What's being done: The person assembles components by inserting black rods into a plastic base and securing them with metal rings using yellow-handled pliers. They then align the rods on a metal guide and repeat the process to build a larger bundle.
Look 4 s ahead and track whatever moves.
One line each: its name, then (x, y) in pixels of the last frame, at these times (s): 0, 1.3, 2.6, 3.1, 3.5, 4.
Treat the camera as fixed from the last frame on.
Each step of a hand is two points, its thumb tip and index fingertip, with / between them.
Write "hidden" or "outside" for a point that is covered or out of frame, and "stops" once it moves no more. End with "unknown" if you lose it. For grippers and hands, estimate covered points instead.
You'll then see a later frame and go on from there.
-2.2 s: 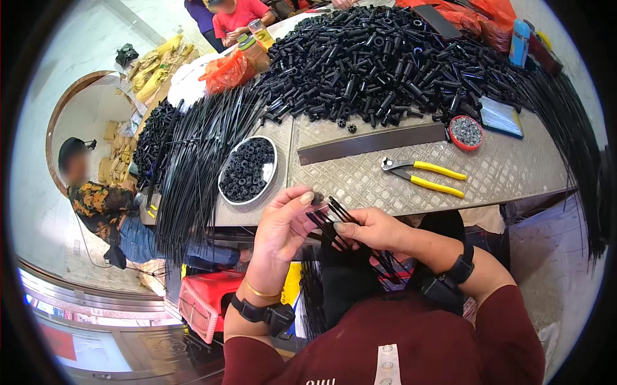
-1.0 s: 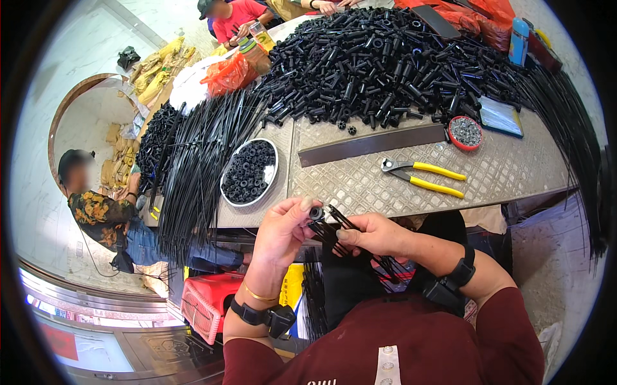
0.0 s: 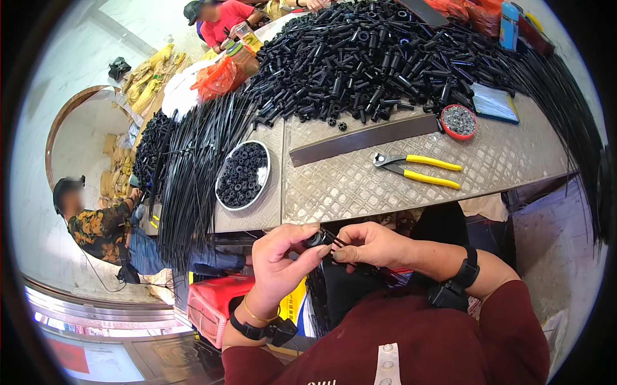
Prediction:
black rod bundle with round plastic base: (330, 241) (329, 239) (308, 243) (312, 253) (312, 254) (324, 241)
left hand: (319, 247)/(316, 227) (323, 247)/(297, 214) (327, 234)/(317, 231) (335, 252)/(317, 240) (335, 254)/(319, 244) (342, 239)/(331, 236)
right hand: (335, 254)/(336, 255) (336, 257)/(351, 258) (330, 255)/(335, 251) (329, 262)/(315, 236) (328, 249)/(329, 246) (352, 243)/(350, 240)

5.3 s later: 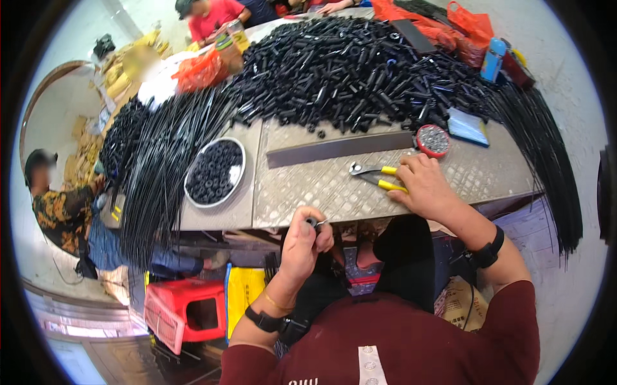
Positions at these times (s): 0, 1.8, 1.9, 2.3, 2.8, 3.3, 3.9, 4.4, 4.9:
black rod bundle with round plastic base: (311, 225) (310, 249) (322, 258) (311, 242) (321, 246) (321, 250) (304, 239) (307, 228) (305, 232)
yellow-handled pliers: (388, 177) (367, 246) (383, 262) (363, 250) (372, 264) (371, 267) (406, 196) (425, 131) (421, 132)
left hand: (305, 224)/(323, 221) (346, 267)/(333, 241) (353, 278)/(344, 247) (312, 249)/(338, 236) (314, 248)/(351, 240) (316, 255)/(351, 246) (282, 235)/(329, 223) (284, 216)/(330, 212) (282, 219)/(326, 216)
right hand: (393, 192)/(400, 176) (395, 267)/(371, 228) (398, 270)/(372, 260) (389, 267)/(367, 239) (387, 269)/(389, 281) (386, 273)/(385, 282) (419, 215)/(413, 201) (441, 148)/(437, 137) (434, 148)/(433, 140)

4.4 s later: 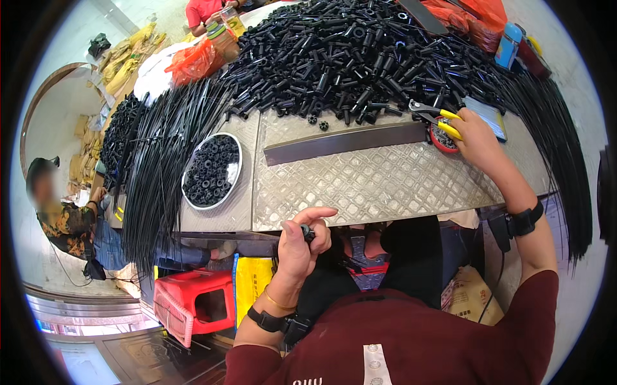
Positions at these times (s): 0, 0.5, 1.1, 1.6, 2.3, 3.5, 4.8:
black rod bundle with round plastic base: (308, 233) (306, 237) (310, 238) (312, 241) (338, 235) (328, 254) (336, 255)
yellow-handled pliers: (441, 119) (435, 121) (455, 103) (449, 112) (417, 155) (345, 231) (345, 220)
left hand: (282, 222)/(334, 213) (280, 225)/(329, 217) (287, 225)/(333, 220) (291, 228)/(335, 223) (358, 237)/(358, 202) (359, 270)/(346, 213) (319, 253)/(337, 218)
right hand: (457, 138)/(454, 126) (450, 139)/(449, 129) (453, 126)/(457, 122) (457, 132)/(459, 124) (418, 189)/(416, 190) (353, 266)/(350, 262) (341, 253)/(340, 247)

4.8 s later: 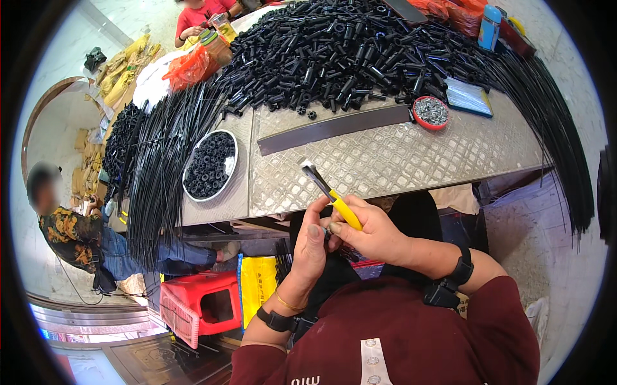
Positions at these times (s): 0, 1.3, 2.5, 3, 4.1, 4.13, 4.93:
black rod bundle with round plastic base: (328, 231) (326, 233) (305, 237) (305, 236) (312, 236) (311, 237) (140, 315)
yellow-handled pliers: (334, 196) (335, 195) (343, 224) (338, 217) (344, 226) (344, 227) (371, 169)
left hand: (310, 227)/(327, 198) (306, 223)/(330, 199) (291, 211)/(323, 218) (293, 213)/(325, 215) (300, 213)/(331, 220) (300, 213)/(331, 221) (73, 328)/(76, 316)
right hand: (332, 229)/(332, 223) (332, 225)/(331, 224) (377, 234)/(375, 225) (373, 220)/(367, 205) (379, 238)/(375, 227) (382, 239)/(378, 228) (424, 152)/(416, 135)

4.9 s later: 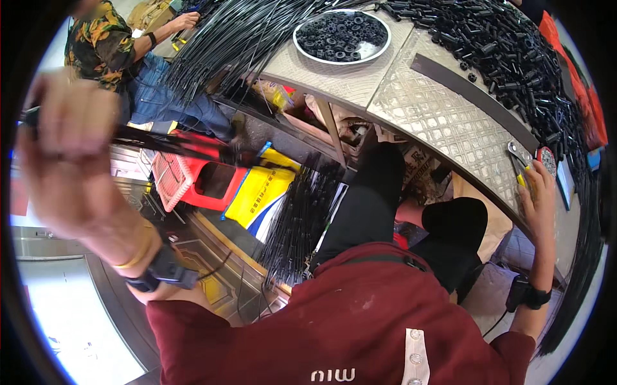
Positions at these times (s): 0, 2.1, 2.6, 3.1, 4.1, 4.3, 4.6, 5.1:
yellow-handled pliers: (524, 171) (531, 188) stops
bundle of long hinged black rods: hidden hidden hidden hidden hidden hidden (559, 151) (474, 114)

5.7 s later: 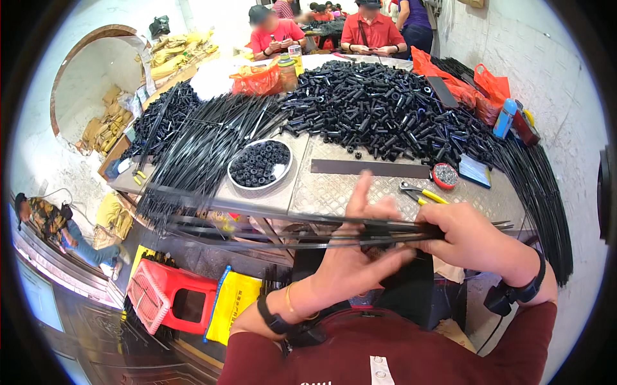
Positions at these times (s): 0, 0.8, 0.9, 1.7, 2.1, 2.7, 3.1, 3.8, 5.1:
bundle of long hinged black rods: (347, 232) (382, 241) (385, 240) (435, 186) (379, 205) (381, 197) (383, 188) (369, 189) (367, 178)
left hand: (399, 261)/(368, 183) (390, 259)/(396, 252) (385, 261)/(389, 254) (444, 198)/(457, 196) (380, 221)/(387, 220) (382, 224)/(389, 224) (374, 230)/(369, 183) (364, 211)/(373, 192) (369, 186)/(374, 169)
right hand: (419, 244)/(426, 230) (400, 277)/(392, 290) (403, 279)/(395, 291) (463, 150)/(398, 177) (388, 110)/(378, 125) (382, 172)/(372, 175) (381, 195)/(370, 195) (358, 218)/(344, 211) (446, 158)/(445, 153)

